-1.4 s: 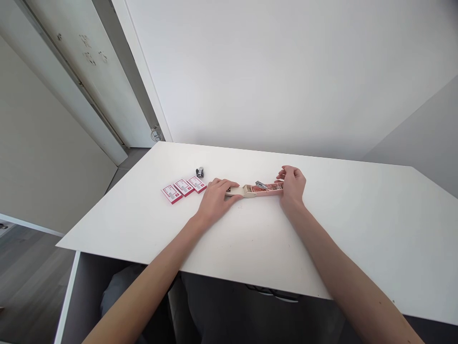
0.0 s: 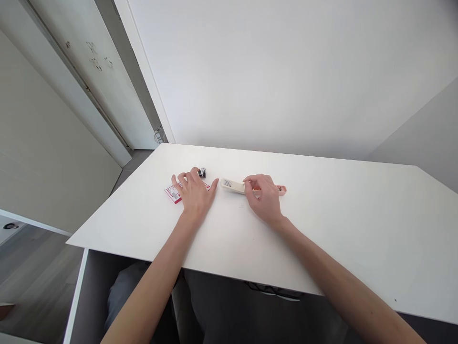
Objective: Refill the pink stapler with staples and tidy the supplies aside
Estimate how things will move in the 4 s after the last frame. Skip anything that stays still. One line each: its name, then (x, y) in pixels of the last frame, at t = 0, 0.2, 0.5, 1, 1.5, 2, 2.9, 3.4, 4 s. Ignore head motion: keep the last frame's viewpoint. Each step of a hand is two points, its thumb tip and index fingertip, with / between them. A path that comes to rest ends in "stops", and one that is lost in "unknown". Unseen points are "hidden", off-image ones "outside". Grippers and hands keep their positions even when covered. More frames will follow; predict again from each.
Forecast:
pink and cream stapler: (252, 189) (261, 188) stops
red and white staple box: (205, 186) (201, 177) (221, 184) (233, 187) (235, 184) (230, 183) (222, 182) (219, 178) (216, 177)
left hand: (218, 179)/(203, 171) (207, 168)/(198, 168) (235, 185)/(218, 174) (236, 189)/(225, 175) (234, 180)/(225, 174) (225, 174)/(224, 175) (220, 169)/(217, 175) (215, 167)/(212, 177) (209, 165)/(207, 175)
right hand: (248, 183)/(244, 186) (250, 182)/(246, 184) (236, 187)/(231, 195) (239, 184)/(235, 200) (244, 177)/(234, 196) (241, 181)/(233, 186) (230, 201)/(230, 196) (235, 189)/(232, 190) (243, 178)/(242, 187)

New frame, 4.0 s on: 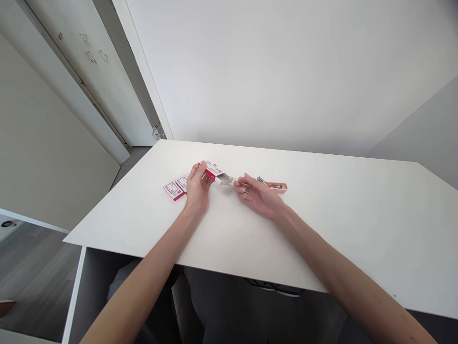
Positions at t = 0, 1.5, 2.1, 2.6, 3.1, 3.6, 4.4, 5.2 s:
pink and cream stapler: (263, 183) (263, 183) (263, 183) (263, 183) (263, 183) (263, 183) (250, 186) (246, 183)
red and white staple box: (215, 173) (229, 176) hidden hidden (197, 183) stops
silver strip of staples: (237, 182) hidden hidden hidden (248, 199) (237, 178) (260, 166) (254, 174)
left hand: (207, 161)/(205, 171) (227, 171)/(231, 162) (203, 174)/(202, 167) (220, 177)/(221, 171) (245, 200)/(247, 195) (235, 180)/(236, 184) (234, 188)/(237, 177) (230, 190)/(233, 179)
right hand: (243, 174)/(241, 184) (234, 184)/(234, 195) (230, 195)/(236, 201) (244, 175)/(241, 184) (247, 169)/(233, 178) (238, 183)/(235, 177) (264, 166)/(260, 166) (258, 173)/(256, 174)

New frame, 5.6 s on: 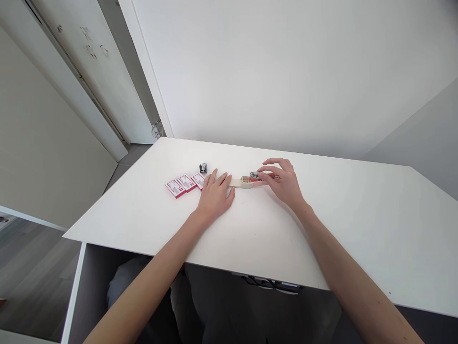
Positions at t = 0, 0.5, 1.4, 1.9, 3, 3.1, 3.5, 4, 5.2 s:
red and white staple box: (199, 181) (199, 181) (199, 181) (199, 181) (199, 181) (199, 181) (199, 181) (199, 181) (231, 185)
left hand: (232, 189)/(233, 178) (232, 189)/(233, 178) (232, 189)/(231, 177) (236, 193)/(237, 178) (241, 195)/(243, 184) (242, 195)/(241, 181) (241, 191)/(236, 174) (232, 188)/(231, 175) (228, 185)/(234, 171)

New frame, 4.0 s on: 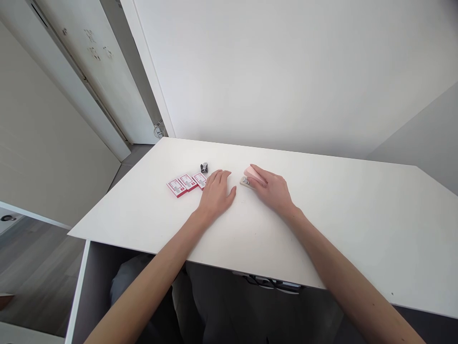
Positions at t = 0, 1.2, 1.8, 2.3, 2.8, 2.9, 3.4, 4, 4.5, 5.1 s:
pink and cream stapler: (253, 178) (257, 179) (257, 190) stops
red and white staple box: (200, 181) (231, 184) (243, 194) (253, 200) stops
red and white staple box: (188, 183) (188, 183) (188, 183) (188, 183) (188, 183) (188, 183) (191, 185) (245, 190) (248, 203) (248, 203)
red and white staple box: (177, 187) (177, 187) (177, 187) (177, 187) (179, 188) (179, 188) (179, 189) (232, 190) (239, 185) (247, 190)
left hand: (233, 187)/(232, 175) (229, 185)/(235, 171) (244, 194)/(244, 187) (238, 190)/(242, 185) (199, 187)/(188, 172) (195, 189)/(181, 173) (195, 191)/(182, 177) (244, 202)/(237, 174) (250, 201)/(240, 164) (239, 179)/(238, 177)
right hand: (251, 178)/(249, 167) (257, 174)/(256, 168) (256, 176)/(253, 174) (260, 173)/(254, 177) (267, 168)/(259, 174) (269, 167)/(261, 174) (275, 174)/(269, 176) (269, 174)/(265, 175) stops

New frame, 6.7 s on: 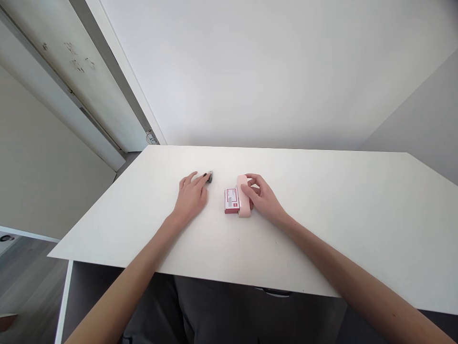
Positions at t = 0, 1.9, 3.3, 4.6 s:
pink and cream stapler: (243, 196) (246, 194) (362, 186) (374, 191)
red and white staple box: (232, 199) (236, 197) hidden (361, 194)
small black metal staple remover: (208, 177) (234, 186) hidden (343, 181)
left hand: (204, 187)/(211, 174) (180, 191)/(187, 183) (181, 191)/(188, 182) (192, 169)/(189, 161)
right hand: (242, 185)/(242, 179) (204, 221)/(201, 210) (318, 196)/(317, 196) (268, 198)/(266, 180)

